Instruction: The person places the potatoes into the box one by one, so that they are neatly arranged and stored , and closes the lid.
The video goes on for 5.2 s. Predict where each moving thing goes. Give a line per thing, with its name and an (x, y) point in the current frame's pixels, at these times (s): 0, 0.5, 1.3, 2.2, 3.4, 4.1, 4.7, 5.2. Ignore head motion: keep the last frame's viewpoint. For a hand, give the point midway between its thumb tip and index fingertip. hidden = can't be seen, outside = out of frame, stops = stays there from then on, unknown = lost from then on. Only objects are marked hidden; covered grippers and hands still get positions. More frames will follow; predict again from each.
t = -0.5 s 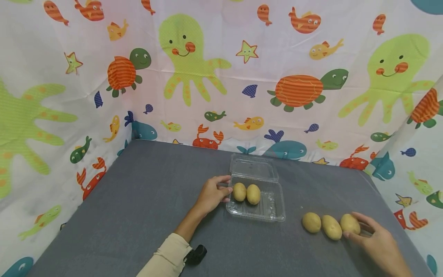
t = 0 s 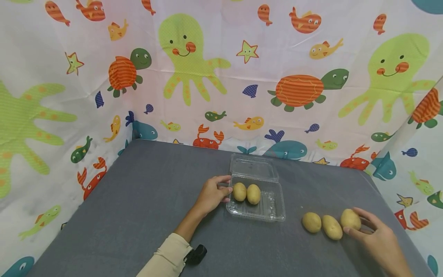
yellow potato: (350, 220) (344, 212) (324, 203) (304, 197) (285, 192) (276, 192) (271, 193) (268, 195)
right hand: (347, 214) (341, 207) (321, 199) (302, 195) (284, 191) (275, 191) (269, 191) (267, 192)

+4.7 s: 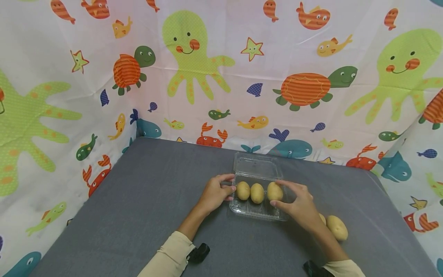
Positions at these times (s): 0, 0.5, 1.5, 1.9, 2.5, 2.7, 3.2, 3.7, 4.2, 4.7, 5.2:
right hand: (274, 191) (271, 191) (271, 195) (272, 194) (281, 192) (286, 193) (297, 198) (310, 201) (320, 205) (326, 210) (329, 215)

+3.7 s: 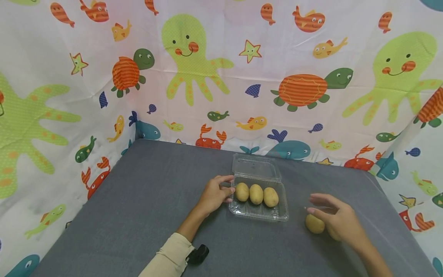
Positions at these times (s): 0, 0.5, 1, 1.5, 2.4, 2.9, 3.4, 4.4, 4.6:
right hand: (308, 201) (319, 205) (324, 211) (327, 215) (332, 218) (332, 222) (331, 226) (331, 224) (332, 222)

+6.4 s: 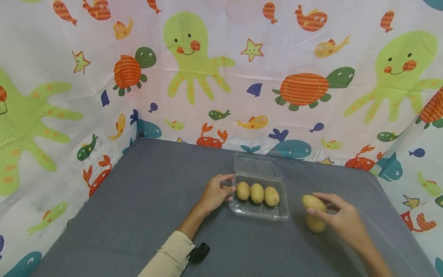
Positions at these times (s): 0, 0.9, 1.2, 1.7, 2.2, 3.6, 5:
oblong yellow potato: (314, 204) (294, 200) (289, 199) (279, 199) (268, 200) (250, 202) (244, 202)
right hand: (309, 201) (290, 197) (285, 197) (277, 197) (266, 198) (248, 199) (243, 200)

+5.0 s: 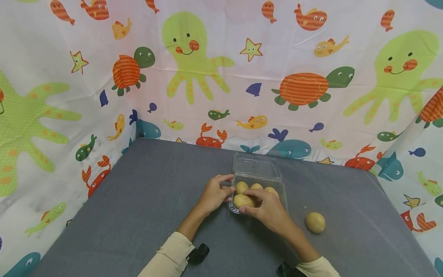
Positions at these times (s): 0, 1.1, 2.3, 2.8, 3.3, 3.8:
right hand: (242, 200) (245, 201) (264, 197) (275, 197) (285, 198) (297, 200)

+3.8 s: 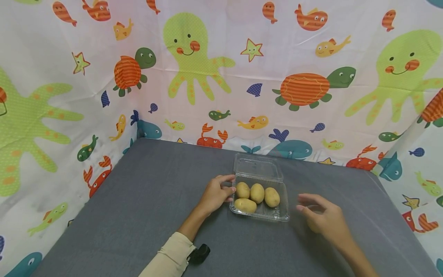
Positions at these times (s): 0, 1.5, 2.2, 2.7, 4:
round yellow potato: (314, 225) (316, 223) (319, 224) (322, 225) (328, 229)
right hand: (298, 200) (309, 209) (314, 213) (317, 215) (321, 223)

